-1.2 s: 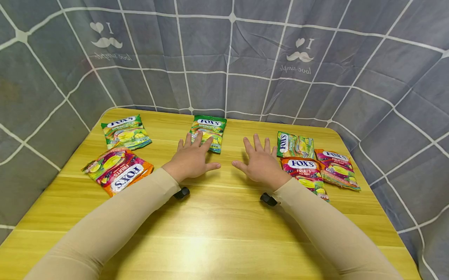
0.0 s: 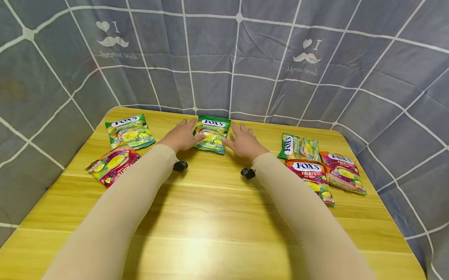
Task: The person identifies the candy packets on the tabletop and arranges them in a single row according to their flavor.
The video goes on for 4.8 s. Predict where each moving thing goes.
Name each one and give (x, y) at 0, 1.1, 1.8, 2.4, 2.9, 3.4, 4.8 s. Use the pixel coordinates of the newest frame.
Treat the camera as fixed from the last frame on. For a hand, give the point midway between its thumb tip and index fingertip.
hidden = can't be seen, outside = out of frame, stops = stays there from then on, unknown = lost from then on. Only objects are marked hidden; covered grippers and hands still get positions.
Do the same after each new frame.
green Fox's candy packet: (211, 135) (212, 135) (212, 135) (212, 135) (209, 136) (199, 141) (197, 147)
right hand: (224, 130) (215, 136) (215, 136) (215, 136) (212, 137) (205, 139) unknown

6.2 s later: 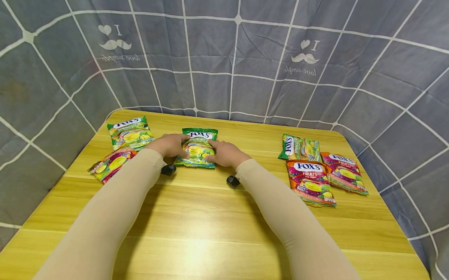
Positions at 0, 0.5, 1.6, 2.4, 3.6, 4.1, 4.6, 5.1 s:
green Fox's candy packet: (130, 135) (130, 135) (132, 135) (134, 131) (190, 110) (215, 117) (229, 126) (232, 133)

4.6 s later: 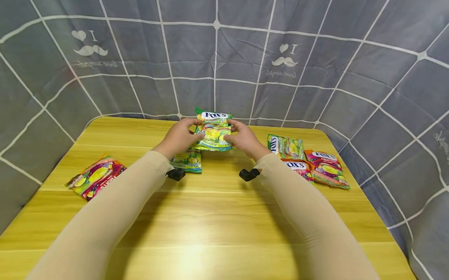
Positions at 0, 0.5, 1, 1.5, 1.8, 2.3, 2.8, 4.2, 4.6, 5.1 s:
green Fox's candy packet: (213, 130) (217, 137) (217, 143) (217, 148) (218, 152) stops
left hand: (201, 129) (205, 136) (205, 142) (205, 148) (206, 149) (206, 151) (205, 154) stops
right hand: (222, 127) (225, 134) (226, 140) (226, 144) (227, 147) (227, 150) (227, 152) stops

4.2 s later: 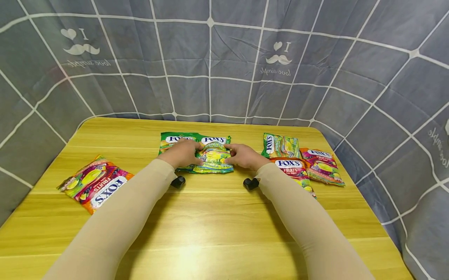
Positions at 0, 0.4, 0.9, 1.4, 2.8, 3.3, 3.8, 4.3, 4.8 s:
green Fox's candy packet: (281, 146) (281, 146) (281, 146) (281, 146) (280, 146) (280, 146) (277, 146) (273, 142) (266, 134)
left hand: (201, 156) (201, 156) (201, 156) (201, 156) (263, 153) (267, 155) (267, 154) (265, 146) (255, 133)
right hand: (221, 153) (221, 153) (221, 153) (221, 152) (290, 143) (290, 145) (287, 143) (283, 136) (281, 125)

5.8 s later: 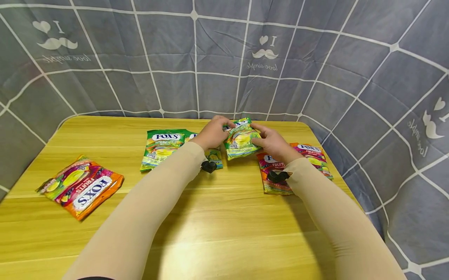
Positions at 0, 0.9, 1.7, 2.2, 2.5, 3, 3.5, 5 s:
green Fox's candy packet: (241, 138) (239, 150) (237, 151) (237, 151) (236, 152) (237, 152) (237, 151) hidden
left hand: (229, 130) (231, 147) (226, 149) unknown
right hand: (248, 130) (245, 146) (244, 151) stops

